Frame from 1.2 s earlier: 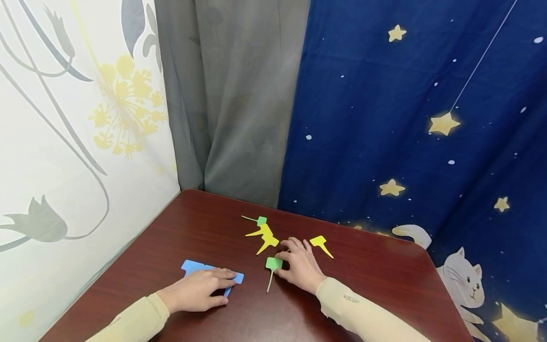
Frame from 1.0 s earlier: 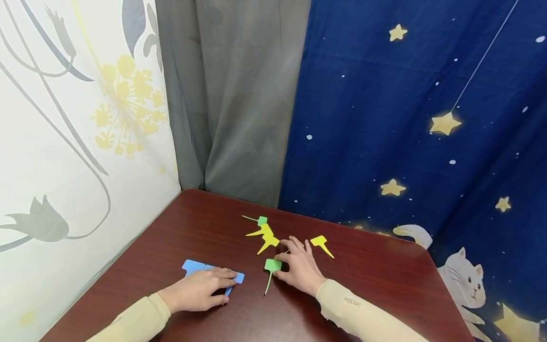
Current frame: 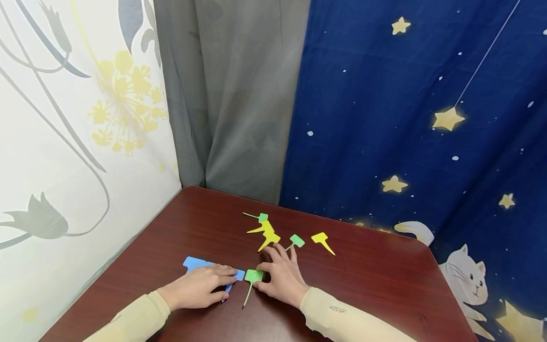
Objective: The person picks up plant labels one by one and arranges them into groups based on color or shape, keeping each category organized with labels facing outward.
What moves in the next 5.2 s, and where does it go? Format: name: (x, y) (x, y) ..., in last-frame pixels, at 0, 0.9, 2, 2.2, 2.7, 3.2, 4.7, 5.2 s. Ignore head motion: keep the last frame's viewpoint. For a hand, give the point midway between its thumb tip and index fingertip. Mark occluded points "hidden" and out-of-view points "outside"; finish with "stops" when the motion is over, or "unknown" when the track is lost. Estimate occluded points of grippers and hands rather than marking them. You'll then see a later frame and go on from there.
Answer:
left hand: (228, 288) (227, 288) (249, 294) (250, 295) (249, 296) stops
right hand: (250, 279) (249, 279) (252, 226) (255, 230) (255, 221) (252, 225) (249, 222) (250, 221)

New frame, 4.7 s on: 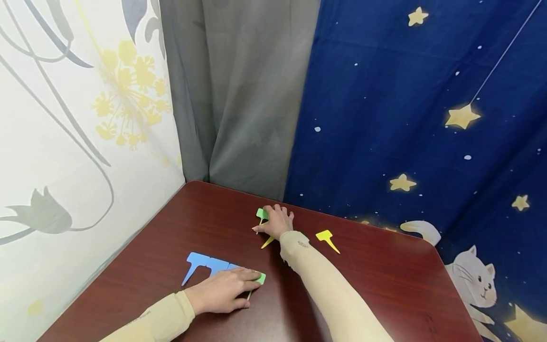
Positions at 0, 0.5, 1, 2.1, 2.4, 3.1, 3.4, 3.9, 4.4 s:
green plant label: (262, 216) (262, 217) (264, 221) (275, 231) (279, 244) (276, 278) (272, 285) stops
right hand: (253, 219) (254, 218) (258, 219) (270, 229) (274, 242) (271, 277) (268, 284) stops

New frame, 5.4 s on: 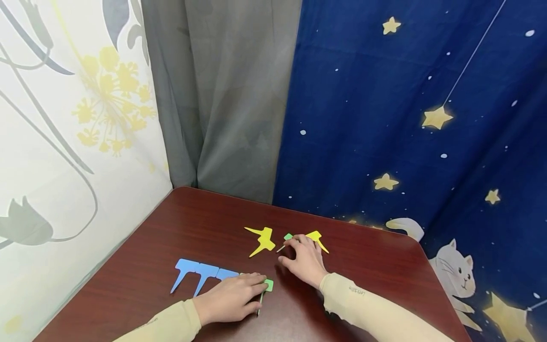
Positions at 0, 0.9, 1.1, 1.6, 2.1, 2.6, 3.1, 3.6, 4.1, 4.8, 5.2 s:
green plant label: (288, 239) (290, 240) (290, 240) (289, 239) (290, 241) (292, 243) (293, 250) (288, 266) (285, 283) (281, 291) (280, 291)
right hand: (277, 252) (281, 241) (280, 242) (280, 241) (284, 240) (288, 243) (289, 250) (284, 266) (281, 285) (276, 293) (276, 293)

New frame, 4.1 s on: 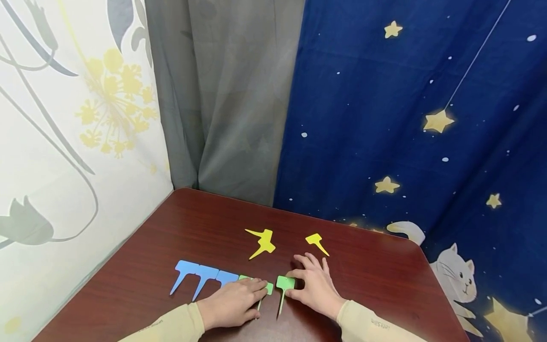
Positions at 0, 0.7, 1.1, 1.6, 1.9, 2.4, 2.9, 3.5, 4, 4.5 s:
right hand: (280, 288) (276, 295) (276, 296) (294, 261) (308, 242) (314, 241) (314, 242) (315, 244) (315, 240) (317, 237)

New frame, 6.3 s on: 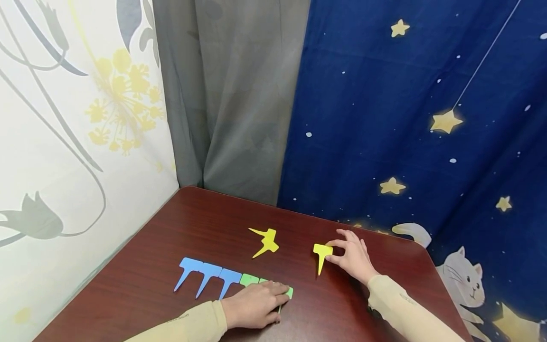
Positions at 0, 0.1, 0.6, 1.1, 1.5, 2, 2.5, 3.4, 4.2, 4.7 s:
yellow plant label: (322, 254) (321, 257) (312, 274) (306, 287) (304, 295) (304, 298) stops
right hand: (322, 253) (321, 255) (311, 273) (305, 286) (302, 294) (303, 299) (302, 293) (269, 252) (269, 251) (264, 245)

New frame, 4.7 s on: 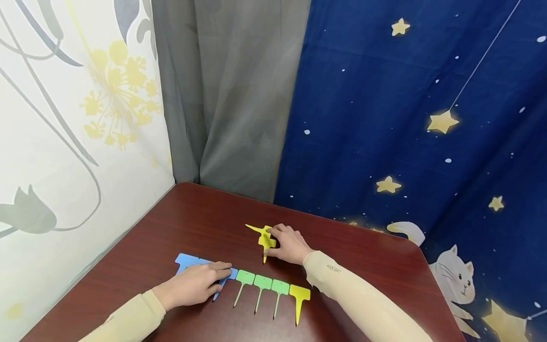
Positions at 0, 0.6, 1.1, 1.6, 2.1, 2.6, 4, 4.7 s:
yellow plant label: (267, 245) (266, 244) (267, 244) (270, 246) (277, 243) (289, 246) (321, 293) (320, 301)
right hand: (260, 242) (259, 248) (260, 245) (266, 243) (273, 242) (287, 245) (319, 293) (319, 301)

